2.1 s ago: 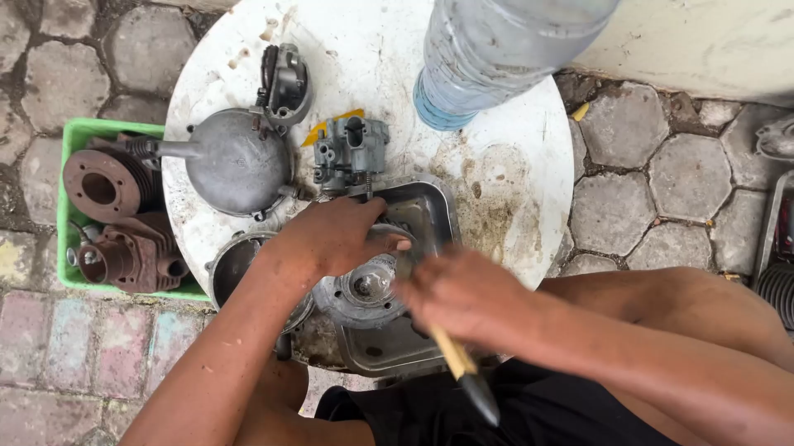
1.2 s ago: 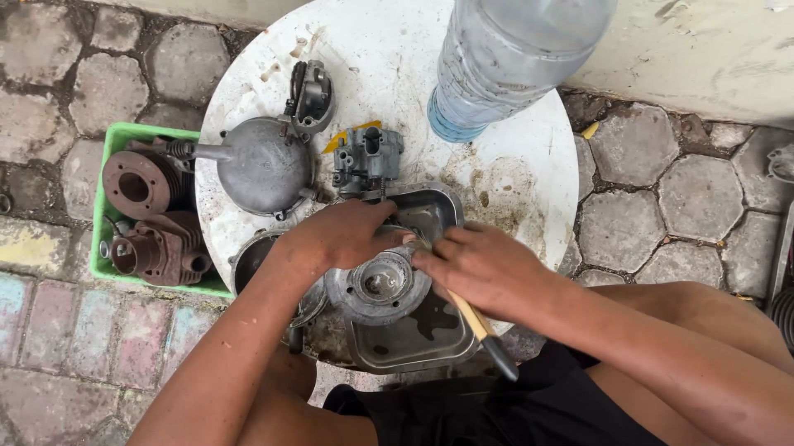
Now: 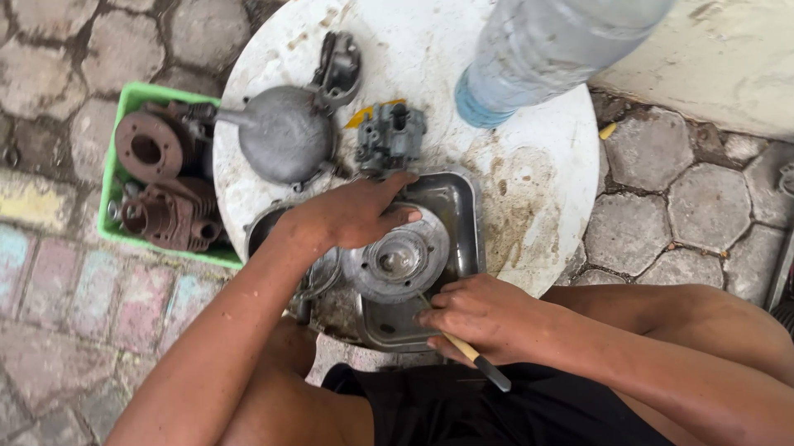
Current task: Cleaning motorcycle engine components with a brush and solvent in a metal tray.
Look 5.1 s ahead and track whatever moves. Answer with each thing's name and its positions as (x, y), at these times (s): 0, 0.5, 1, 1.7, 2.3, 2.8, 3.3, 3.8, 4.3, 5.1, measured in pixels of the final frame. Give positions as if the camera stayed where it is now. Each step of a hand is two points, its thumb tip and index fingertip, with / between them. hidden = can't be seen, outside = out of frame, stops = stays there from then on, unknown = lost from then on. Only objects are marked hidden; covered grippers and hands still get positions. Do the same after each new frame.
wooden-handled brush with black tip: (463, 344) (453, 345) (472, 314) (443, 310) (439, 305) (439, 307) (438, 315) (439, 313) (439, 315) (424, 311)
left hand: (415, 210)/(412, 184) (409, 235)/(405, 172) (398, 247)/(383, 203) (400, 245)/(388, 203) (396, 242)/(389, 203) (406, 220)/(389, 208) (409, 220)/(391, 206) stops
right hand: (428, 340)/(434, 329) (429, 334)/(431, 323) (433, 289)/(429, 283) (426, 282)/(416, 275) (412, 286)/(402, 281) (411, 282)/(412, 276) (407, 294)/(411, 287) (414, 284)/(417, 274) (416, 287)/(419, 278) (393, 302)/(385, 283)

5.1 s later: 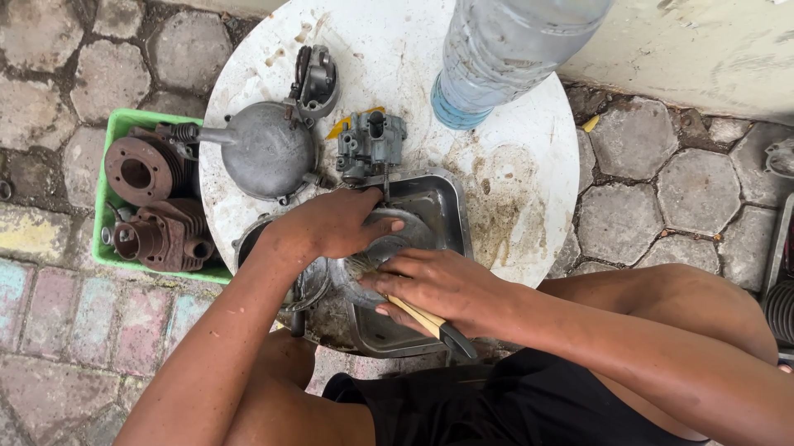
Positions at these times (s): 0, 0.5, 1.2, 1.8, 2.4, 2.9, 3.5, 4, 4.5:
wooden-handled brush with black tip: (412, 310) (416, 322) (417, 327) (447, 304) (436, 306) (420, 318) (411, 338) (408, 344) (406, 351)
right hand: (380, 304)/(372, 286) (390, 317)/(380, 302) (387, 321)/(381, 302) (432, 308)/(455, 306) (420, 297)/(432, 290) (410, 306)/(411, 288) (410, 327)/(406, 302) (407, 333)/(406, 305) (418, 336)/(403, 306)

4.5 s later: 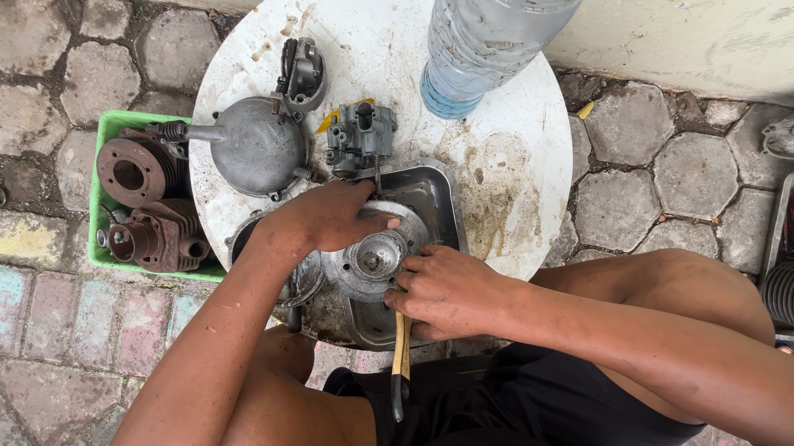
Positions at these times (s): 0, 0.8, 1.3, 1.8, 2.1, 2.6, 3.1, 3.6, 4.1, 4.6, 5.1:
wooden-handled brush with black tip: (402, 343) (412, 311) (411, 323) (408, 337) (408, 334) (409, 336) (410, 345) (404, 335) (419, 315) (437, 288) (501, 273)
finned metal cylinder head: (377, 254) (375, 254) (375, 253) (375, 254) (376, 253) (376, 252) (376, 252) (377, 252) (377, 251) (381, 253) (418, 218)
left hand: (396, 221)/(369, 208) (397, 221)/(369, 207) (396, 223)/(369, 207) (397, 221)/(369, 208) (396, 222)/(368, 208) (396, 221)/(369, 205) (395, 220)/(368, 207) (398, 221)/(369, 207) (396, 219)/(369, 205) (383, 272)/(382, 210) (375, 233)/(401, 202)
right hand: (414, 329)/(398, 298) (403, 300)/(406, 277) (403, 309)/(404, 286) (408, 321)/(403, 296) (405, 320)/(402, 293) (410, 321)/(403, 293) (422, 327)/(402, 294) (412, 316)/(402, 291) (408, 311)/(410, 300) (415, 284)/(420, 272) (457, 265)/(450, 254)

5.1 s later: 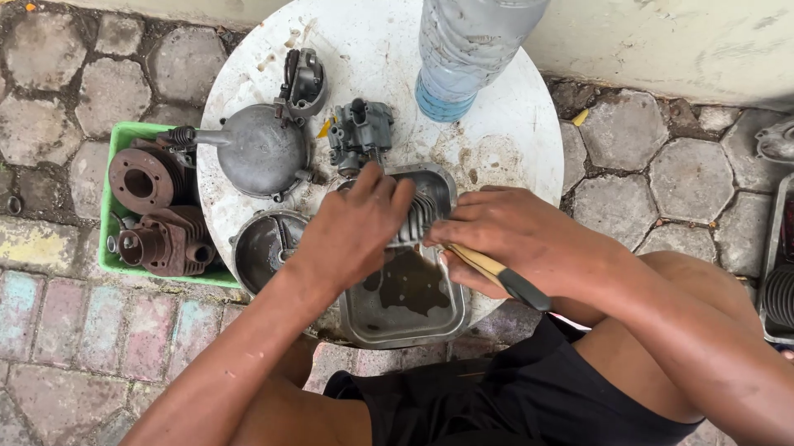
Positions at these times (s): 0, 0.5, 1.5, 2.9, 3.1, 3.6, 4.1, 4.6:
wooden-handled brush with black tip: (484, 265) (502, 264) (471, 248) (382, 275) (379, 278) (376, 269) (362, 262) (368, 265)
finned metal cylinder head: (407, 216) (389, 250) (379, 273) (366, 281) stops
left hand: (368, 232)/(392, 202) (384, 284)/(420, 275) (355, 310)/(376, 330) (366, 250)/(353, 226) (365, 249)/(355, 223) (362, 245)/(356, 222) stops
right hand: (442, 258)/(437, 249) (454, 246)/(433, 230) (440, 252)/(426, 235) (374, 286)/(376, 282) (377, 286)/(375, 279) (377, 272)/(372, 263) (342, 279)/(336, 268) (368, 273)/(367, 270)

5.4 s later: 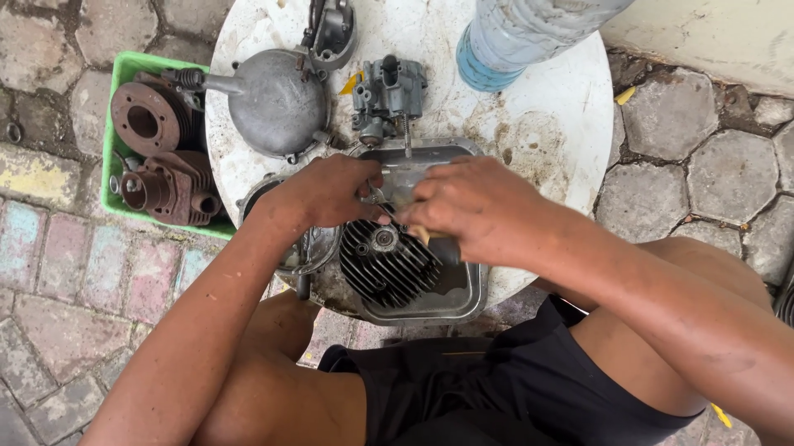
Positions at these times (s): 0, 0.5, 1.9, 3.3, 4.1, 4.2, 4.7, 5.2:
wooden-handled brush with black tip: (421, 232) (422, 241) (406, 223) (388, 230) (388, 235) (389, 238) (386, 246) (386, 250)
left hand: (381, 217)/(378, 191) (384, 218)/(378, 190) (376, 205)/(376, 187) stops
right hand: (421, 236)/(420, 225) (415, 247)/(422, 242) (387, 230)/(392, 221) (367, 240)/(365, 228) (368, 251)/(365, 245) (365, 259)/(364, 255) (361, 258)/(354, 252) (362, 271)/(360, 259)

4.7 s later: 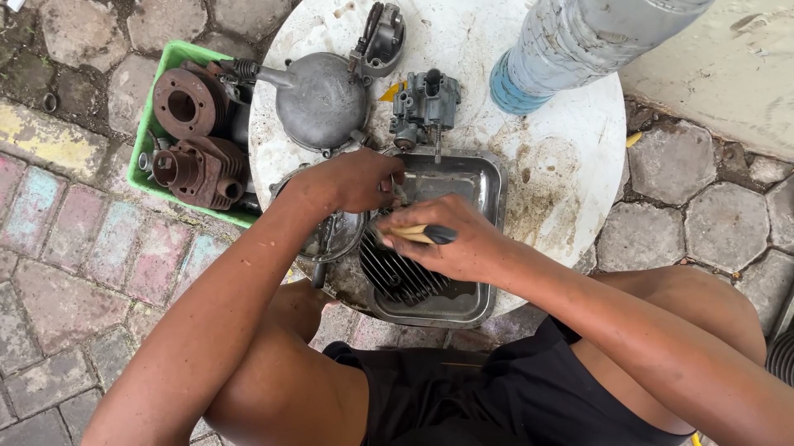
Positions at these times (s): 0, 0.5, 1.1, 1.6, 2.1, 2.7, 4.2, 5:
wooden-handled brush with black tip: (412, 233) (411, 238) (412, 232) (426, 233) (429, 222) (436, 211) (418, 248) (475, 253)
left hand: (394, 199)/(398, 186) (394, 199)/(397, 186) (393, 201)/(396, 186) (395, 201)/(397, 185) (395, 202)/(398, 186) (395, 204)/(397, 187) (397, 221)/(398, 185) (396, 223)/(397, 185)
right hand: (388, 240)/(381, 235) (388, 253)/(385, 244) (401, 243)/(395, 238) (422, 244)/(418, 234) (415, 225)/(411, 219) (419, 216)/(415, 204) (417, 255)/(407, 248) (462, 263)/(464, 250)

